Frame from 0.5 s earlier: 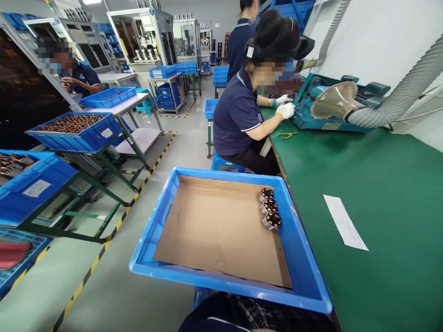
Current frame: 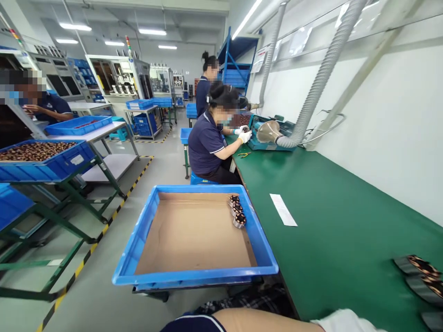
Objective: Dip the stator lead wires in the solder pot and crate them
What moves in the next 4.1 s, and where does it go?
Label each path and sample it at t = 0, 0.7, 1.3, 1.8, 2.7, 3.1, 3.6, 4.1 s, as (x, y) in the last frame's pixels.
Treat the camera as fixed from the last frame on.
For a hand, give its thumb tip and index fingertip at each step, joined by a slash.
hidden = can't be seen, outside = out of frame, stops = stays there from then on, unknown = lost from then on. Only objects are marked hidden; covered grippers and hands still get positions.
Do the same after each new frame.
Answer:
small copper-wound stator: (428, 290) outside outside outside outside outside outside outside

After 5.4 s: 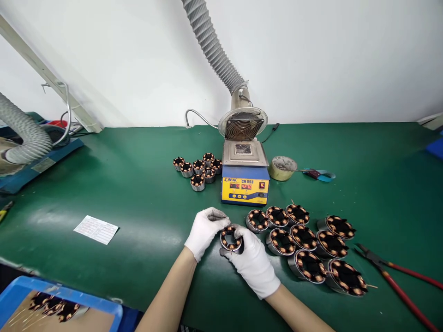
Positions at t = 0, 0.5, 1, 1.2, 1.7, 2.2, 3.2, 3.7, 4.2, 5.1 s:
small copper-wound stator: (231, 241) (229, 241) (228, 241) (229, 241) (231, 240) (271, 197) (253, 137) (254, 137) (269, 127) (263, 127)
left hand: (232, 223)/(225, 216) (218, 207)/(217, 206) (225, 217)/(224, 209) (213, 204)/(212, 200) (213, 206)/(217, 204) (222, 212)/(228, 212) (226, 217)/(231, 218) stops
right hand: (226, 247)/(231, 238) (225, 249)/(229, 239) (226, 247)/(226, 226) (227, 248)/(225, 226) (227, 253)/(231, 228) (278, 199)/(261, 183) (243, 142)/(248, 133) (243, 141)/(248, 132) (256, 123)/(261, 121) (257, 117)/(260, 119)

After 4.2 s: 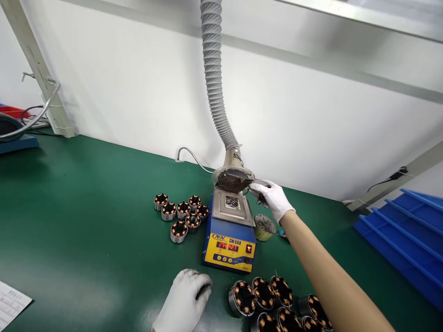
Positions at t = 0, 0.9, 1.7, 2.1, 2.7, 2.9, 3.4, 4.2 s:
small copper-wound stator: (259, 191) (253, 189) (245, 199) (258, 190) (260, 199) (267, 240) (263, 298) (265, 208)
left hand: (203, 286)/(211, 287) (204, 287)/(211, 288) (204, 289)/(211, 289) (204, 288)/(211, 288) (204, 288)/(211, 289) (203, 290)/(210, 290) outside outside
right hand: (250, 185)/(252, 183) (250, 179)/(251, 180) (235, 201)/(239, 190) (249, 183)/(253, 182) (251, 201)/(261, 187) (247, 249)/(265, 216) (253, 299)/(263, 264) (254, 208)/(258, 201)

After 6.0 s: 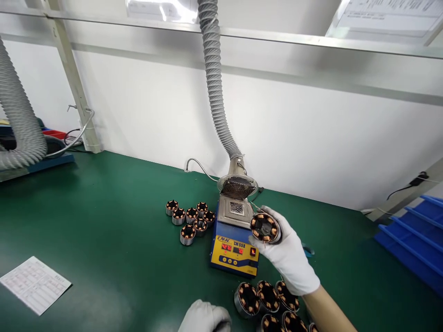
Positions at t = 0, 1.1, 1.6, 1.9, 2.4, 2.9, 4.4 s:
small copper-wound stator: (265, 228) (250, 265) (255, 208) (250, 205) (249, 205) (249, 205) (255, 197)
right hand: (250, 234)/(259, 208) (246, 277)/(237, 243) (246, 206)/(252, 199) (242, 205)/(248, 197) (241, 205)/(247, 197) (242, 206)/(248, 198) (254, 188)/(257, 189)

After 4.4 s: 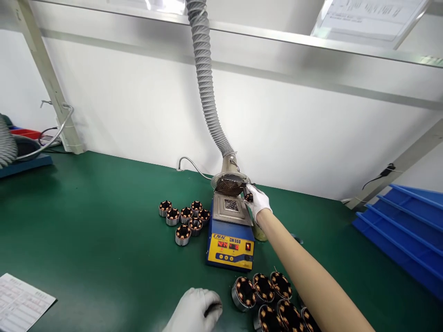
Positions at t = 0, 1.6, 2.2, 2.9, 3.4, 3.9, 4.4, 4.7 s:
small copper-wound stator: (248, 194) (232, 261) (242, 285) outside hidden hidden hidden hidden
left hand: (215, 308)/(220, 308) (213, 302)/(216, 305) (204, 291)/(209, 295) unknown
right hand: (247, 184)/(250, 185) (249, 255)/(226, 265) (265, 279)/(240, 254) unknown

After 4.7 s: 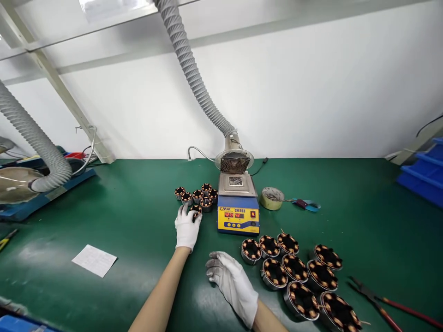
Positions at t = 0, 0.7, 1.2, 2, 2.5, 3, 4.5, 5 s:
small copper-wound stator: (196, 211) (215, 254) (207, 253) (217, 259) (214, 259) (216, 257) (220, 255) (219, 257)
left hand: (199, 215)/(198, 215) (220, 267)/(221, 260) (214, 268)/(206, 263) (211, 242)/(217, 247) (219, 256)/(220, 248) (215, 241)/(218, 238) (219, 268)/(225, 247) (219, 258)/(220, 244)
right hand: (219, 253)/(214, 254) (220, 251)/(219, 246) (224, 248)/(224, 245) (221, 252)/(213, 248) (219, 250)/(211, 253) (219, 250)/(212, 250) (223, 241)/(209, 249) (222, 244)/(212, 251)

